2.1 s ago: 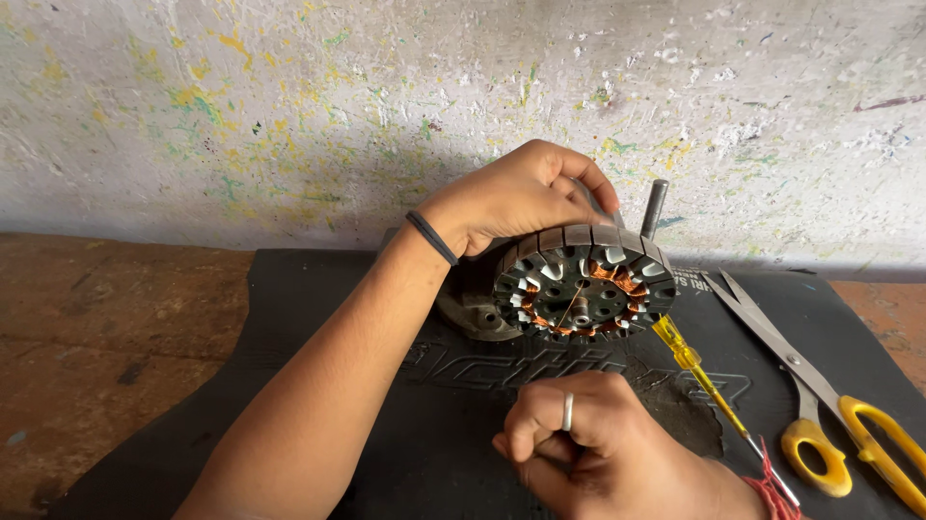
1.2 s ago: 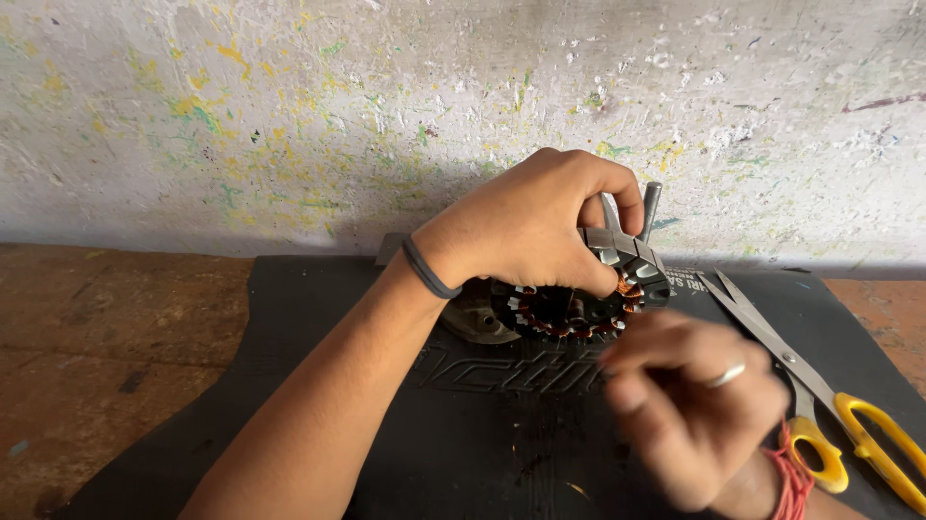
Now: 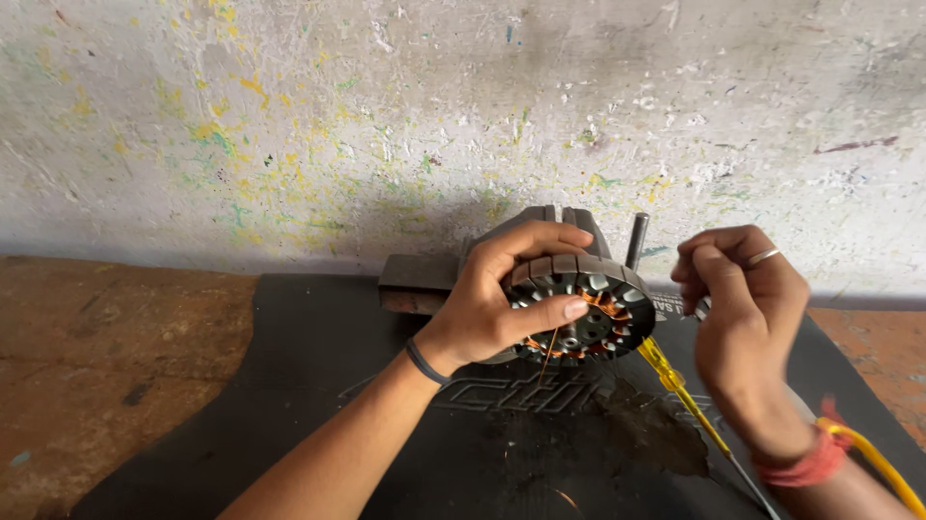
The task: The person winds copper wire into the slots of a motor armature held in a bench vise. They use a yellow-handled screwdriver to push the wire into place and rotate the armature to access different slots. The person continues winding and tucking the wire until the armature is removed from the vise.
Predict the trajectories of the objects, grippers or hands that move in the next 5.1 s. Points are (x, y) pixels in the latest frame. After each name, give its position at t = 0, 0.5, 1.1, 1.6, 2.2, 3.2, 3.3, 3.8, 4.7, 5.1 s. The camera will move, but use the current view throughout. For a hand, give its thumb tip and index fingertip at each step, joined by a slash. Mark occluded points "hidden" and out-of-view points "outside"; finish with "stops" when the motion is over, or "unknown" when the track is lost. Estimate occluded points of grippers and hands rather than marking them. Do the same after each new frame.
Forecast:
yellow-handled screwdriver: (697, 415) (703, 401) (866, 250) (833, 291) (772, 301) (736, 286) (739, 277) (770, 363) (763, 403) (729, 411)
round slotted motor armature: (579, 308) (559, 314) (572, 320) (581, 315) (579, 315) (578, 313) (578, 314) (578, 314) (587, 311) (588, 313)
left hand: (577, 310)/(586, 246) (547, 297)/(574, 264) (572, 313)/(579, 269) (579, 311)/(585, 270) (587, 310)/(591, 271) (585, 321)/(587, 267) (584, 320)/(586, 268) (589, 310)/(587, 268) (597, 315)/(595, 267) (597, 315)/(595, 267)
right hand: (712, 248)/(686, 252) (683, 421)/(693, 399) outside/(843, 270) (811, 278)/(810, 267) (768, 288)/(735, 280) (680, 275)/(665, 278) (680, 272)/(666, 273) (732, 344)/(714, 328) (735, 387)/(721, 364) (712, 383)/(687, 366)

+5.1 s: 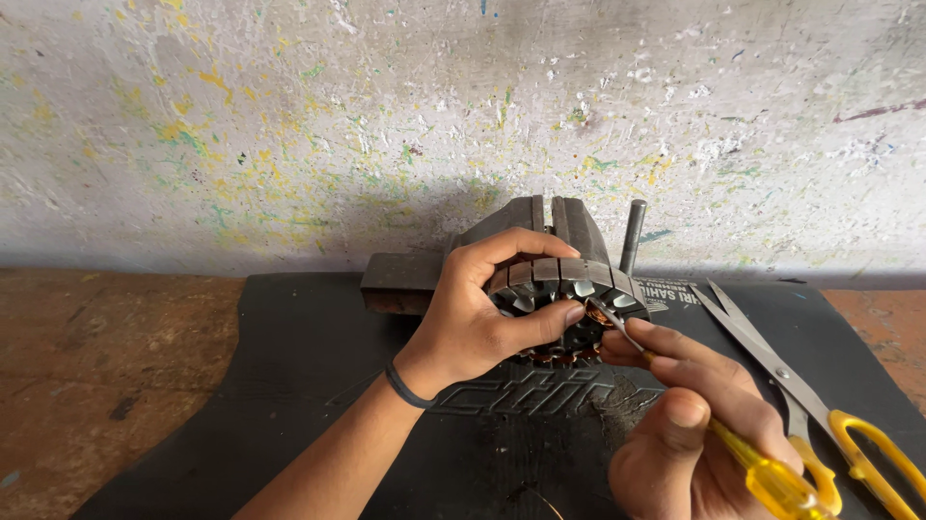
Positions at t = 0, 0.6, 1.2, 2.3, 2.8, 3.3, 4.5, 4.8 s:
yellow-handled screwdriver: (716, 428) (696, 433) (687, 432) (676, 426) (673, 420) (687, 450) (710, 454) (723, 452)
left hand: (577, 315)/(574, 261) (576, 314)/(573, 262) (578, 315)/(576, 261) (573, 317)/(576, 265) (568, 323)/(580, 265) (540, 314)/(573, 267) (570, 319)/(578, 272) (576, 319)/(579, 274)
right hand: (695, 399)/(672, 373) (662, 401)/(650, 376) (643, 389)/(637, 370) (634, 376)/(631, 358) (633, 373)/(631, 357) (647, 426)/(658, 391) (671, 413)/(678, 383) (697, 417)/(704, 385)

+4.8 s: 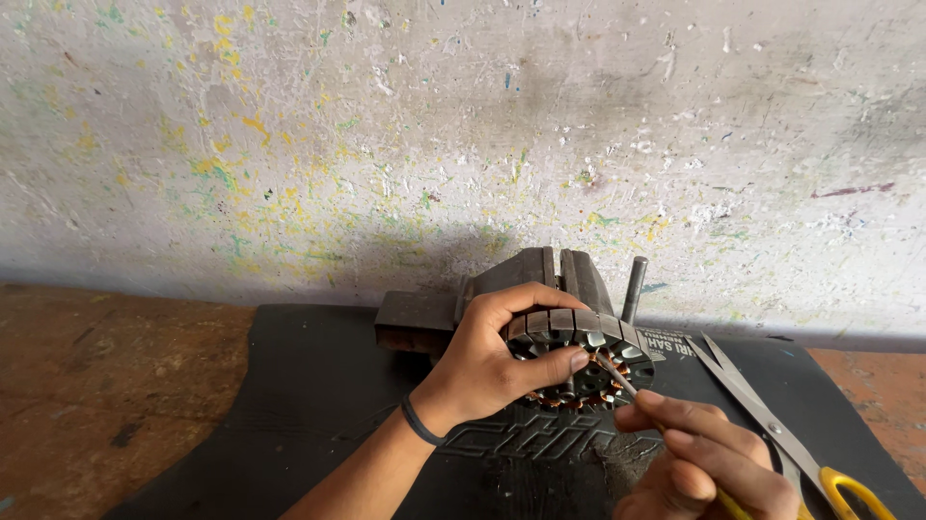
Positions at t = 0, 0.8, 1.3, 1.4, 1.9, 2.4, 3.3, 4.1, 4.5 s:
yellow-handled screwdriver: (716, 491) (658, 482) (630, 507) (618, 513) (629, 499) outside (563, 518) outside outside
round slotted motor armature: (576, 358) (580, 359) (575, 359) (576, 361) (568, 364) (567, 364) (562, 368) (558, 366) (553, 367)
left hand: (583, 362)/(586, 319) (582, 363)/(587, 319) (576, 364)/(585, 317) (575, 363)/(584, 318) (571, 371)/(582, 319) (564, 382)/(575, 322) (564, 360)/(574, 328) (544, 363)/(569, 321) (538, 364)/(563, 319)
right hand: (693, 457)/(698, 429) (631, 456)/(648, 432) (590, 425)/(599, 421) (581, 428)/(591, 423) (597, 418)/(599, 418) (574, 435)/(575, 433) (534, 442)/(527, 432) (493, 496)/(502, 514) (461, 518)/(480, 519)

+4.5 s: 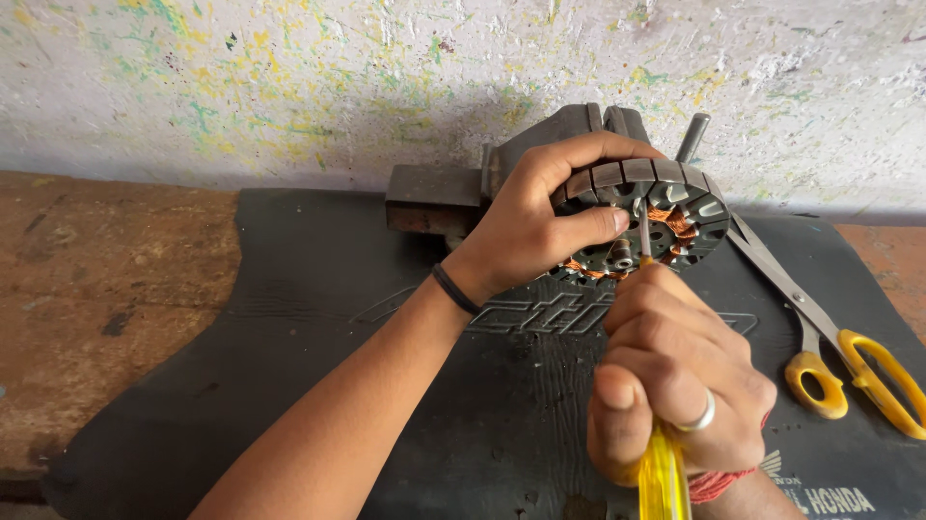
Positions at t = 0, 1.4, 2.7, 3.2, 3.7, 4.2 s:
yellow-handled screwdriver: (658, 412) (665, 382) (902, 349) (885, 388) (880, 351) (875, 344)
round slotted motor armature: (638, 222) (646, 222) (640, 218) (649, 217) (660, 213) (667, 210)
left hand: (620, 221)/(655, 166) (630, 218)/(661, 164) (652, 209)/(656, 167) (664, 210)/(660, 171) (669, 209)/(666, 169) (674, 207)/(668, 167)
right hand: (621, 353)/(610, 364) (641, 284)/(640, 326) outside/(857, 347) outside/(865, 407) outside/(848, 383) outside/(826, 378)

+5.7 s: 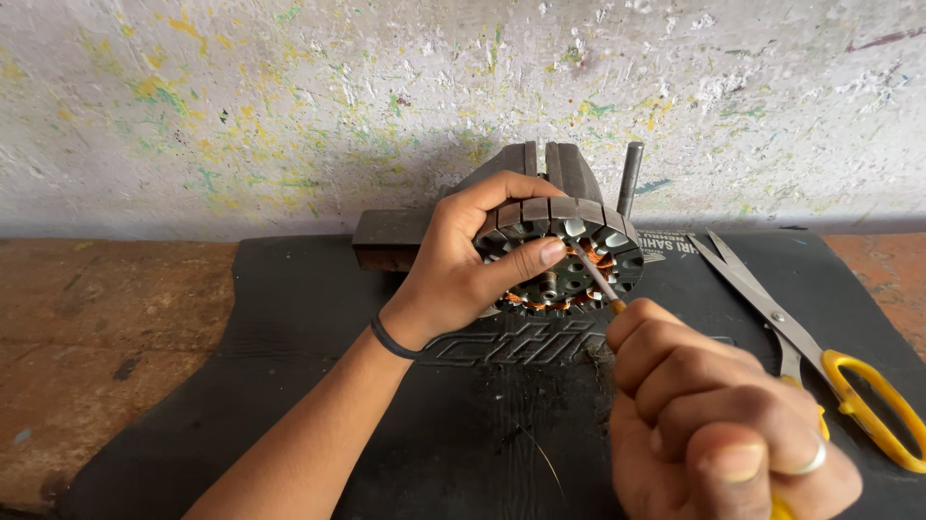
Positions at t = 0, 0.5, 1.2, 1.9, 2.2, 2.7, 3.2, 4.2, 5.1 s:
yellow-handled screwdriver: (702, 412) (706, 421) (666, 353) (651, 377) stops
round slotted motor armature: (557, 256) (550, 259) (541, 269) (537, 267) (536, 266) (540, 265) stops
thin copper wire strand: hidden hidden hidden hidden hidden hidden (541, 318) (584, 265) (575, 249)
left hand: (558, 249)/(561, 207) (542, 251)/(557, 211) (508, 255)/(508, 208) (486, 261)/(494, 238) (508, 283)/(498, 276) (604, 370)/(575, 353) (544, 224)/(512, 218) (557, 303)/(556, 259) (571, 265)/(556, 258)
right hand: (740, 447)/(669, 451) (757, 411)/(697, 446) (690, 313)/(708, 286) (543, 301)/(507, 265) (538, 290)/(524, 267) (582, 277)/(591, 259) (586, 263)/(600, 256) (609, 260)/(615, 264) (597, 242)/(590, 246)

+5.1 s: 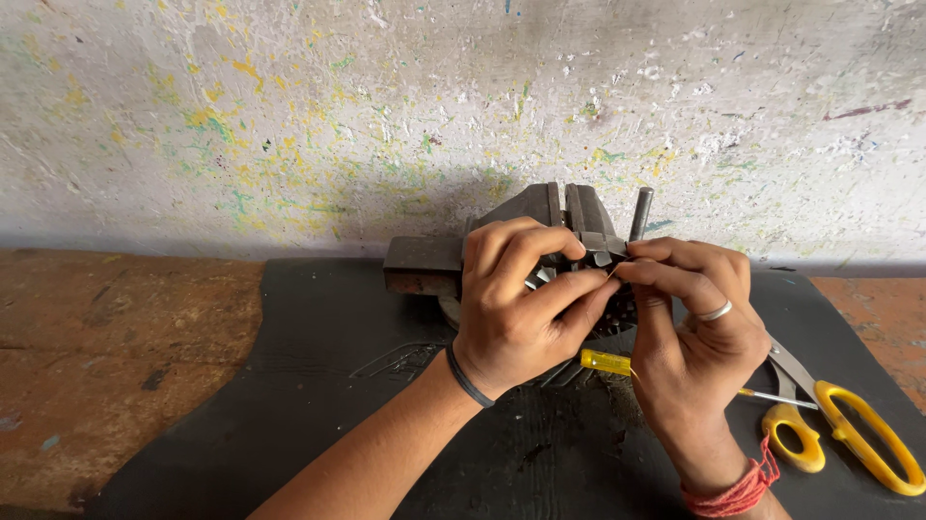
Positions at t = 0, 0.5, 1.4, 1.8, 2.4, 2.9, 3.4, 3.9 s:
thin copper wire strand: (613, 273) (616, 246) (607, 270) (598, 291) (582, 305) (563, 335) (557, 360) (551, 347)
left hand: (609, 287)/(598, 280) (586, 316)/(588, 270) (588, 282)/(622, 240) (578, 276)/(584, 230) (579, 264)/(577, 232) (592, 286)/(586, 232) (591, 285)/(592, 226) (594, 281)/(578, 215)
right hand: (631, 268)/(628, 271) (603, 280)/(622, 234) (632, 301)/(632, 232) (613, 304)/(640, 286) (594, 311)/(594, 296) (532, 392)/(559, 397) (485, 471)/(510, 485) (616, 298)/(646, 227)

